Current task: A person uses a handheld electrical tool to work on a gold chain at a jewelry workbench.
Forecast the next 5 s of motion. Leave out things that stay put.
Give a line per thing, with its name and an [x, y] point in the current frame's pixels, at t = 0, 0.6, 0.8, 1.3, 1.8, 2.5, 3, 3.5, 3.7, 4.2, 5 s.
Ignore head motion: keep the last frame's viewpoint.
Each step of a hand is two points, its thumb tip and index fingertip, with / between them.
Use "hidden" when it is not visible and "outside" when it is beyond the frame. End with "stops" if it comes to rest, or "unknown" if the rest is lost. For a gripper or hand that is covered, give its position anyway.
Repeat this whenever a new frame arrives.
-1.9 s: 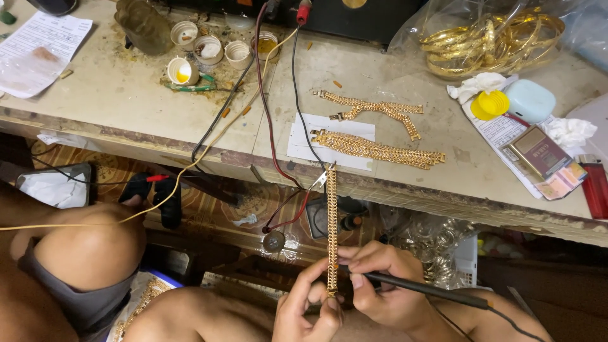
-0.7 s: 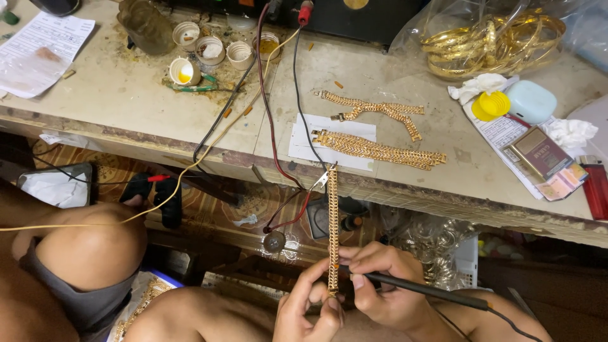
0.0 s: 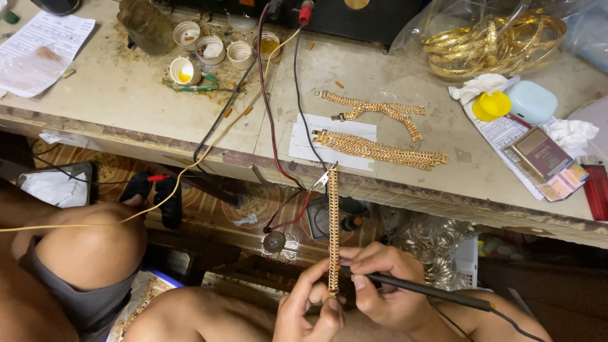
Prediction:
black electroplating pen: [420, 289] [422, 281] [420, 279] [419, 278] [420, 279] [419, 279] [420, 279] [421, 269] stops
left hand: [334, 302]/[334, 257] [334, 302]/[333, 256] [333, 303]/[332, 252] [333, 303]/[333, 250] [332, 304]/[334, 251] [332, 305]/[334, 251] [333, 305]/[335, 251] [333, 302]/[333, 246] stops
right hand: [355, 275]/[355, 269] [357, 269]/[358, 264] [356, 267]/[357, 262] [354, 269]/[358, 262] [357, 269]/[358, 262] [356, 267]/[358, 260] [357, 268]/[359, 262] [359, 260]/[361, 256] stops

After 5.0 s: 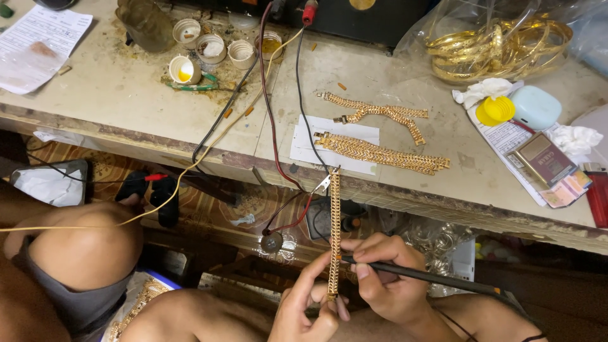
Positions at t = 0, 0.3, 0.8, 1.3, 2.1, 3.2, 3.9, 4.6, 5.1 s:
black electroplating pen: [422, 276] [420, 275] [419, 275] [423, 271] [418, 263] [419, 264] [419, 265] [418, 255] [416, 254]
left hand: [331, 306]/[335, 248] [329, 307]/[334, 247] [331, 307]/[335, 248] [334, 308]/[333, 248] [333, 306]/[332, 241] [332, 310]/[329, 243] [332, 308]/[332, 242] [330, 309]/[331, 236] [330, 304]/[330, 236]
right hand: [358, 265]/[361, 259] [358, 265]/[360, 258] [358, 265]/[360, 258] [362, 261]/[364, 257] [357, 255]/[359, 251] [359, 257]/[360, 253] [360, 259]/[360, 255] [359, 249]/[361, 247] [357, 248]/[359, 245]

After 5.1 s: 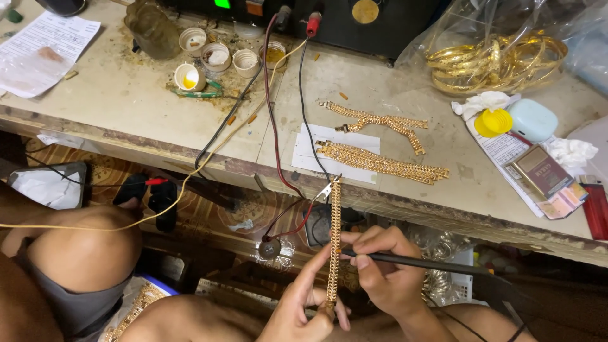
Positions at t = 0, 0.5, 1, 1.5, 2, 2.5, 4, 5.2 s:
black electroplating pen: [417, 262] [416, 263] [416, 263] [417, 264] [416, 263] [416, 264] [415, 253] [412, 250]
right hand: [358, 256]/[360, 252] [359, 257]/[359, 253] [359, 257]/[361, 254] [359, 257]/[361, 254] [359, 257]/[360, 254] [360, 257]/[361, 255] [360, 249]/[361, 247] [361, 242]/[361, 241]

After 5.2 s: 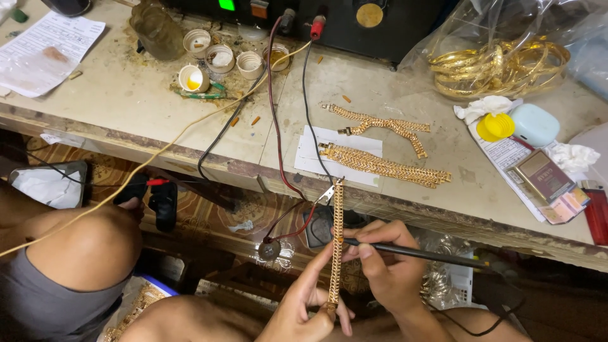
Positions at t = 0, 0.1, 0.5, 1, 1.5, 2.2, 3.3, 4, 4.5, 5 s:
black electroplating pen: [414, 253] [414, 251] [414, 252] [414, 252] [414, 252] [412, 251] [329, 4] [211, 48] [439, 225] [420, 237]
gold chain bracelet: [337, 244] [338, 245] [337, 245] [337, 245] [337, 245] [335, 245] [319, 236] [328, 245] [338, 237] [336, 243]
left hand: [334, 311]/[335, 239] [333, 312]/[335, 239] [332, 312]/[334, 239] [332, 313]/[335, 238] [335, 311]/[334, 238] [332, 311]/[334, 239] [180, 231]/[179, 228] outside [155, 237]/[171, 206] [333, 307]/[335, 236]
right hand: [363, 244]/[363, 243] [363, 243]/[363, 241] [362, 245]/[363, 240] [362, 245]/[363, 242] [362, 245]/[363, 244] [362, 244]/[361, 242] [268, 13]/[275, 23] [182, 65]/[193, 68] [387, 213]/[377, 195] [361, 237]/[361, 235]

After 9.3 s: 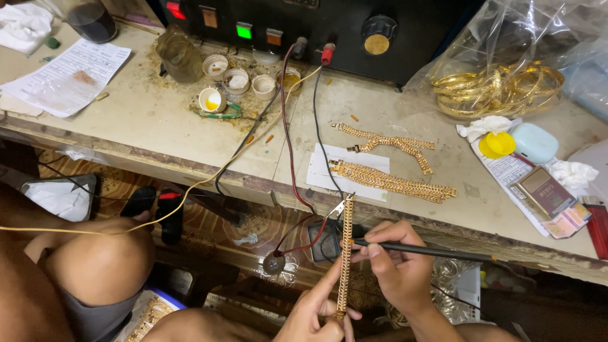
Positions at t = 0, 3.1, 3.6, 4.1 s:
black electroplating pen: [421, 250] [421, 248] [417, 248] [435, 245]
left hand: [345, 320]/[344, 251] [358, 319]/[342, 255] unknown
right hand: [371, 245]/[369, 243] [370, 241]/[368, 240] [368, 240]/[366, 236] [382, 233]/[382, 233]

